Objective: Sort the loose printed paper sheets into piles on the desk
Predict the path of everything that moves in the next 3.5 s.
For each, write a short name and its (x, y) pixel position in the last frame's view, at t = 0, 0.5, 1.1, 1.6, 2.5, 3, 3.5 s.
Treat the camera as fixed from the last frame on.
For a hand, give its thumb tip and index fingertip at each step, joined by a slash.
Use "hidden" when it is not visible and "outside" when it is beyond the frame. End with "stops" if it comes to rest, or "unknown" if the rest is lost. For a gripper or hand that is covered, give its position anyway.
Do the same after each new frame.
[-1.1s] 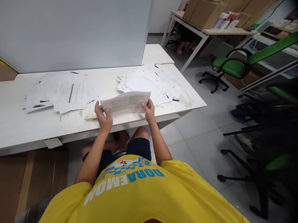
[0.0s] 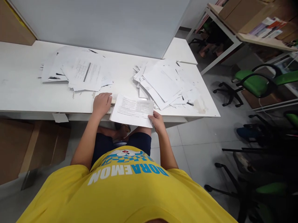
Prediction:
sheaf of densely printed text sheets: (133, 111) (133, 113) (131, 113) (131, 113) (160, 85) stops
sheaf of printed forms with dark stripe: (87, 72) (87, 72) (87, 72) (87, 72) (85, 74) (90, 73) (77, 54)
cream stapler: (107, 98) (107, 99) (108, 99) (108, 101) (106, 105) stops
left hand: (111, 97)/(112, 94) (111, 96)/(113, 95) (111, 96)/(113, 92) (112, 98)/(112, 93) (71, 79)/(69, 80) (82, 77)/(79, 75) (68, 73)/(58, 65)
right hand: (148, 115)/(147, 111) (150, 117)/(148, 114) (147, 115)/(146, 112) (144, 114)/(143, 110) (164, 99)/(177, 94) (139, 100)/(142, 92) (138, 100)/(140, 93)

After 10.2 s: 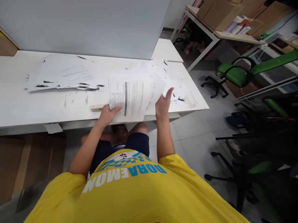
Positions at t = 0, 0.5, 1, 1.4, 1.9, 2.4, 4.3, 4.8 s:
sheaf of printed forms with dark stripe: (130, 98) (132, 90) (129, 82) (134, 89) (136, 89) (148, 71) (120, 109) (142, 90)
left hand: (121, 107)/(121, 104) (122, 95)/(117, 87) (119, 89)/(109, 81) (118, 90)/(110, 84) (119, 87)/(105, 68) (127, 85)/(124, 74) (109, 99)/(109, 93) (105, 90)/(102, 84)

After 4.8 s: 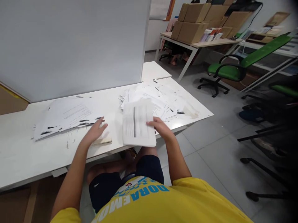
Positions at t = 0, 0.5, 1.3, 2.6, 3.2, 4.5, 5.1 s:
sheaf of printed forms with dark stripe: (138, 123) (148, 101) (150, 104) stops
lightly printed white sheets: (70, 115) (75, 113) (88, 105) (144, 122) (148, 125) (132, 133) (132, 135)
left hand: (106, 123)/(102, 117) (84, 119)/(80, 111) (77, 111)/(79, 107) (122, 123)/(100, 115) (127, 126)/(111, 116) (104, 132)/(104, 127) (105, 132)/(104, 127)
right hand: (145, 123)/(146, 123) (144, 108)/(142, 108) (146, 138)/(142, 136) (156, 128)/(155, 125) (163, 130)/(161, 127) (132, 149)/(135, 140) (129, 153)/(131, 145)

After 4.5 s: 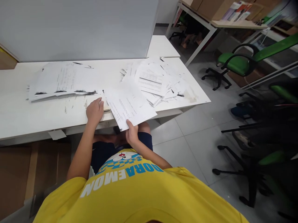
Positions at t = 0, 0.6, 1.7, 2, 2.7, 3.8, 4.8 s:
lightly printed white sheets: (129, 103) (128, 107) (121, 104) (128, 94) (144, 74) (146, 79) (146, 79)
white sheets with black-smudged edge: (64, 79) (64, 79) (64, 79) (64, 79) (64, 79) (64, 79) (81, 86)
left hand: (102, 102)/(101, 98) (102, 101)/(101, 98) (104, 104)/(104, 99) (99, 102)/(98, 97) (99, 104)/(99, 101) (76, 96)/(75, 90) (77, 90)/(78, 89)
right hand: (128, 120)/(131, 114) (124, 123)/(127, 117) (118, 124)/(118, 124) (127, 114)/(129, 113) (140, 89)/(143, 90) (127, 123)/(125, 122) (145, 113)/(141, 113)

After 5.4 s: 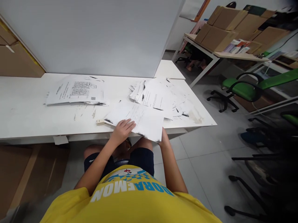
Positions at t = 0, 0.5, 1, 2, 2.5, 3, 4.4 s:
white sheets with black-smudged edge: (135, 120) (143, 122) (165, 114) (154, 111) (135, 119) (132, 120) (154, 110)
cream stapler: (102, 121) (102, 121) (102, 121) (102, 121) (110, 118) (108, 117) (107, 120)
left hand: (131, 129)/(137, 126) (134, 136)/(140, 132) (131, 121)/(118, 107) (121, 113)/(113, 103) (111, 114)/(112, 112) (111, 117)/(115, 113) (109, 118)/(113, 115)
right hand: (153, 122)/(152, 123) (158, 136)/(158, 132) (177, 131)/(181, 127) (174, 128)/(173, 127) (135, 137)/(135, 134) (130, 139)/(129, 141) (148, 126)/(148, 130)

